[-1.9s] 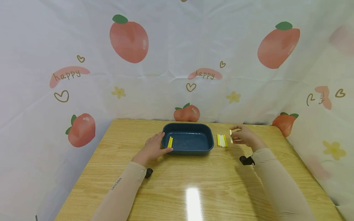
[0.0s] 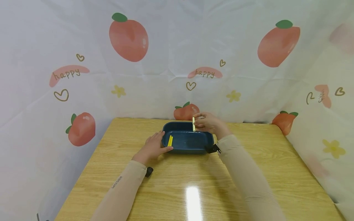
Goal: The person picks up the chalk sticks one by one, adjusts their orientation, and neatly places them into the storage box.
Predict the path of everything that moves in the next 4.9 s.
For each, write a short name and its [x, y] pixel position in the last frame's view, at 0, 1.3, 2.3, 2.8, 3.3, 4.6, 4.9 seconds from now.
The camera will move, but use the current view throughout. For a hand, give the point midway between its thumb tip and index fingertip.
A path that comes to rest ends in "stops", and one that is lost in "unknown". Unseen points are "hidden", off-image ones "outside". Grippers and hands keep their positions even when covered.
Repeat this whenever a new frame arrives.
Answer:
white chalk stick: [194, 124] [180, 136] [173, 141] stops
right hand: [192, 120] [177, 133] [175, 136] [178, 135] [181, 135] [199, 132] [205, 133]

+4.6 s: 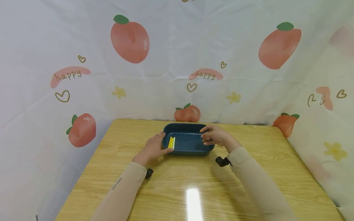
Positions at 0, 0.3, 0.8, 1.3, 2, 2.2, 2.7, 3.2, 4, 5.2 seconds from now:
right hand: [200, 134] [206, 134] [214, 138] [223, 140] [227, 138] [226, 137] [225, 137] [224, 138] [225, 139] [227, 132]

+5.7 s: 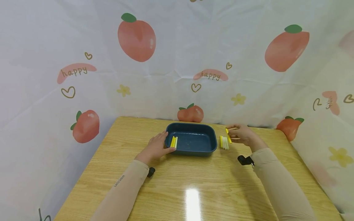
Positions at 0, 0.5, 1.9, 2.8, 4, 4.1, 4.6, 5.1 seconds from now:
yellow chalk stick: [228, 136] [221, 134] [196, 133] [186, 138] [178, 143] stops
right hand: [226, 131] [219, 129] [193, 129] [184, 134] [180, 137] [181, 137] [183, 136] [187, 136]

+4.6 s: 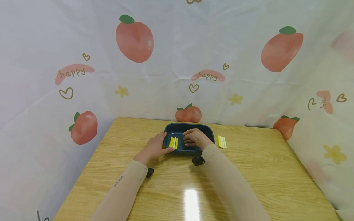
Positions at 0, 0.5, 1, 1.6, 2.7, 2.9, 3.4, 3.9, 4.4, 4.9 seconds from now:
right hand: [182, 136] [185, 136] [191, 136] [204, 134] [223, 136] [224, 137] [225, 138] [224, 139] stops

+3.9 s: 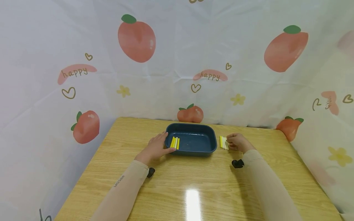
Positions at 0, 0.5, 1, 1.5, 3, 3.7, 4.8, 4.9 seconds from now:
white chalk stick: [227, 144] [227, 144] [227, 144] [229, 146] [227, 140] [218, 136] [199, 135] [198, 136]
right hand: [226, 139] [226, 140] [226, 141] [226, 143] [225, 136] [216, 132] [196, 131] [195, 132]

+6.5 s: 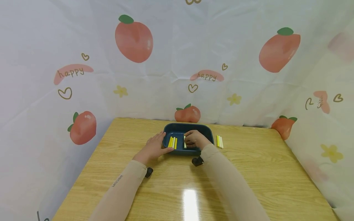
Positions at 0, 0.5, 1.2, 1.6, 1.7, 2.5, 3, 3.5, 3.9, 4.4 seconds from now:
right hand: [182, 139] [181, 139] [185, 139] [190, 136] [191, 135] [203, 136] [212, 136] [219, 137] stops

